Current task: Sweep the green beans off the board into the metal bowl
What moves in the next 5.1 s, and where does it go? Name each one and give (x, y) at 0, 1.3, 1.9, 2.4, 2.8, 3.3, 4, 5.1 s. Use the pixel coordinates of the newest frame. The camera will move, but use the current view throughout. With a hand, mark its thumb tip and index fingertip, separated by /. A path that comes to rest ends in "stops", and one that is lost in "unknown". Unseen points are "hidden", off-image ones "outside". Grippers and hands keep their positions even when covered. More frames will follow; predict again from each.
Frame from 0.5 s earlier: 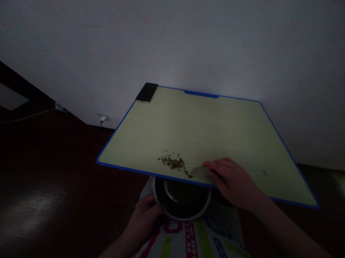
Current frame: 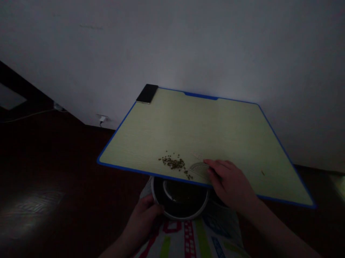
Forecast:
clear plastic scraper: (200, 169) (195, 167) (194, 168) (190, 168) (188, 166) stops
right hand: (210, 168)/(201, 163) (204, 163)/(193, 162) (204, 164)/(194, 163) (199, 164)/(190, 163) (196, 163)/(186, 162) (197, 166)/(187, 164) (196, 164)/(185, 162) (192, 164)/(182, 163)

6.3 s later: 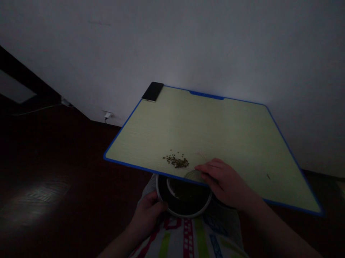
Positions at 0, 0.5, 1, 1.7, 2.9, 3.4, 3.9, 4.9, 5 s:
clear plastic scraper: (195, 176) (189, 173) (192, 169) (204, 168) (205, 159) (206, 159) (203, 158) (201, 158) (203, 160)
right hand: (204, 172)/(193, 171) (201, 176)/(189, 172) (203, 176)/(192, 169) (215, 176)/(206, 168) (215, 165)/(205, 160) (216, 165)/(207, 158) (213, 163)/(203, 158) (212, 160)/(201, 156) (215, 162)/(204, 157)

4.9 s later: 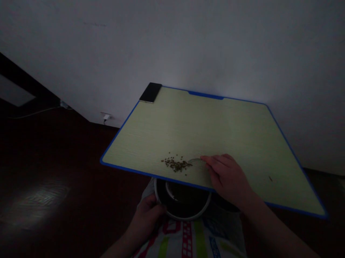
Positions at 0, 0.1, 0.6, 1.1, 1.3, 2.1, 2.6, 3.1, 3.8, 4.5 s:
clear plastic scraper: (198, 162) (200, 164) (202, 168) (202, 168) (198, 169) (205, 164) (201, 168) (200, 167) (200, 173) (198, 176)
right hand: (209, 164)/(198, 159) (212, 166)/(201, 161) (215, 170)/(205, 165) (213, 170)/(203, 165) (210, 171)/(200, 167) (215, 167)/(207, 162) (213, 167)/(202, 163) (213, 167)/(200, 164) (211, 171)/(201, 168) (209, 173)/(198, 169)

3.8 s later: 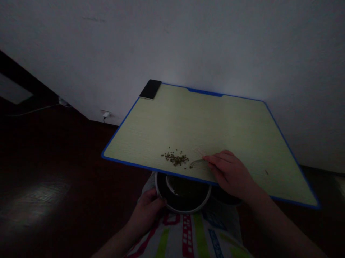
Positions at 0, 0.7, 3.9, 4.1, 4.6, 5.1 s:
clear plastic scraper: (200, 164) (198, 167) (206, 162) (203, 168) (202, 160) (198, 152)
metal bowl: (183, 190) (184, 191) (186, 205) stops
left hand: (168, 201)/(169, 200) (169, 202)/(171, 199) (172, 218)/(174, 214) stops
right hand: (210, 163)/(201, 160) (208, 164)/(198, 161) (216, 166)/(207, 157) (214, 171)/(203, 162) (213, 162)/(203, 154) (206, 153)/(200, 144)

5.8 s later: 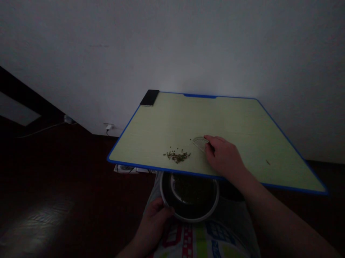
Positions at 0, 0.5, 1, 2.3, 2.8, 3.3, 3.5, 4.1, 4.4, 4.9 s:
clear plastic scraper: (201, 143) (197, 138) (188, 147) (197, 149) (197, 153) (200, 150) (196, 152) (196, 147) (199, 144) (197, 149)
right hand: (207, 143)/(200, 138) (203, 138)/(196, 134) (197, 145)/(187, 141) (206, 148)/(197, 143) (206, 153)/(196, 148) (209, 150)/(200, 146) (206, 152)/(197, 147) (204, 148)/(196, 143) (205, 145)/(198, 140) (206, 151)/(197, 146)

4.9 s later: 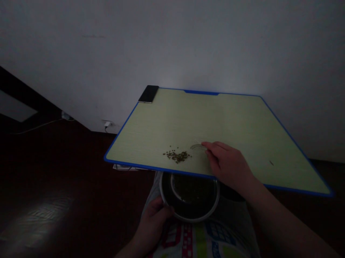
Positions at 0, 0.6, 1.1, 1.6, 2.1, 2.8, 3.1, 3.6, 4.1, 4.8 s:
clear plastic scraper: (199, 149) (201, 147) (201, 154) (203, 151) (199, 153) (196, 150) (201, 152) (195, 151) (208, 148) (198, 146)
right hand: (208, 151)/(198, 145) (209, 150)/(201, 144) (210, 158)/(202, 151) (212, 154)/(204, 147) (209, 156)/(201, 149) (206, 152)/(197, 146) (210, 154)/(200, 147) (205, 154)/(195, 148) (217, 152)/(208, 145) (207, 147)/(198, 141)

